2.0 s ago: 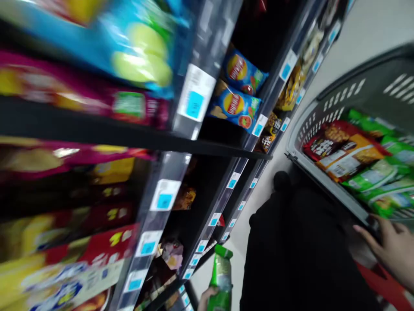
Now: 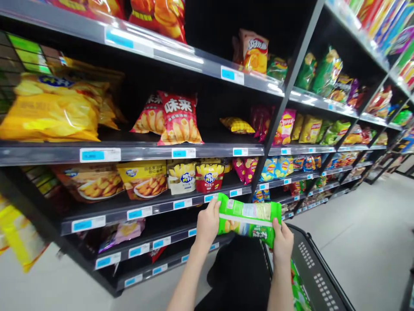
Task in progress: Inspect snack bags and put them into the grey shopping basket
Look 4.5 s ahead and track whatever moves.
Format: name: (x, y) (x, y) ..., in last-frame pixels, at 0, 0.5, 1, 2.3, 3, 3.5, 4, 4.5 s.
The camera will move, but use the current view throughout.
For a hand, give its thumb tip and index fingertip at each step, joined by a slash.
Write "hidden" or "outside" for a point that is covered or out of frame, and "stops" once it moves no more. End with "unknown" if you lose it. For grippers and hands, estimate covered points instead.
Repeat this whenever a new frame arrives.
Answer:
green peanut snack bag: (248, 219) (259, 242) (272, 251) (273, 248) (268, 250) (263, 248) stops
left hand: (218, 204)/(221, 207) (239, 222)/(233, 220) (233, 223)/(232, 235) (244, 221)/(248, 220) (237, 217)/(239, 223) (229, 215)/(229, 222) (232, 214)/(231, 224) (232, 214)/(231, 223)
right hand: (273, 220)/(269, 221) (287, 247)/(283, 241) (303, 270)/(298, 265) (307, 262)/(320, 248) (301, 258)/(301, 254) (296, 253)/(292, 255) (295, 251)/(292, 250) (293, 251)/(291, 249)

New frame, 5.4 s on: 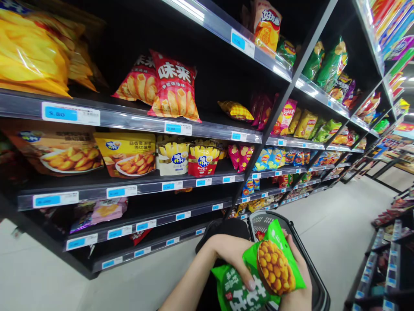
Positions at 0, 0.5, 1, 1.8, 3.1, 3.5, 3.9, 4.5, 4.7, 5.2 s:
green peanut snack bag: (259, 275) (257, 215) (266, 220) (261, 218) (245, 219) (260, 225) (260, 227) (264, 229) stops
left hand: (253, 302)/(271, 288) (262, 216)/(253, 199) (265, 223)/(256, 192) (267, 226)/(253, 205) (222, 191)/(221, 195) (236, 205)/(231, 213) (239, 206)/(234, 215) (242, 207)/(242, 216) (240, 207)/(240, 210) (240, 202)/(241, 205)
right hand: (290, 239)/(277, 232) (268, 230)/(282, 217) (257, 238)/(270, 217) (246, 248)/(255, 223) (273, 234)/(277, 233) (292, 236)/(293, 237) (295, 237)/(293, 241) (300, 239)/(298, 243) (302, 240)/(300, 245) (298, 246)/(298, 245)

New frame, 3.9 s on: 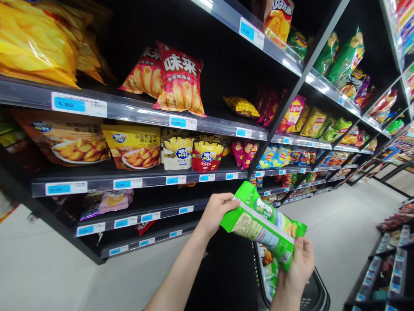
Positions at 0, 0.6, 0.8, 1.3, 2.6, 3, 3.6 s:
green peanut snack bag: (263, 225) (267, 227) (266, 227) (266, 227) (264, 228) (265, 225) (258, 212)
left hand: (243, 202)/(237, 211) (245, 203)/(245, 212) (243, 204)/(243, 206) (243, 199)/(244, 202) (245, 206)/(244, 213) (241, 202)/(237, 209) (248, 213)/(258, 202)
right hand: (298, 236)/(296, 240) (304, 239)/(301, 243) (305, 240)/(303, 244) (301, 246)/(301, 245) (294, 236)/(289, 232) (301, 239)/(293, 242) (256, 228)/(254, 222)

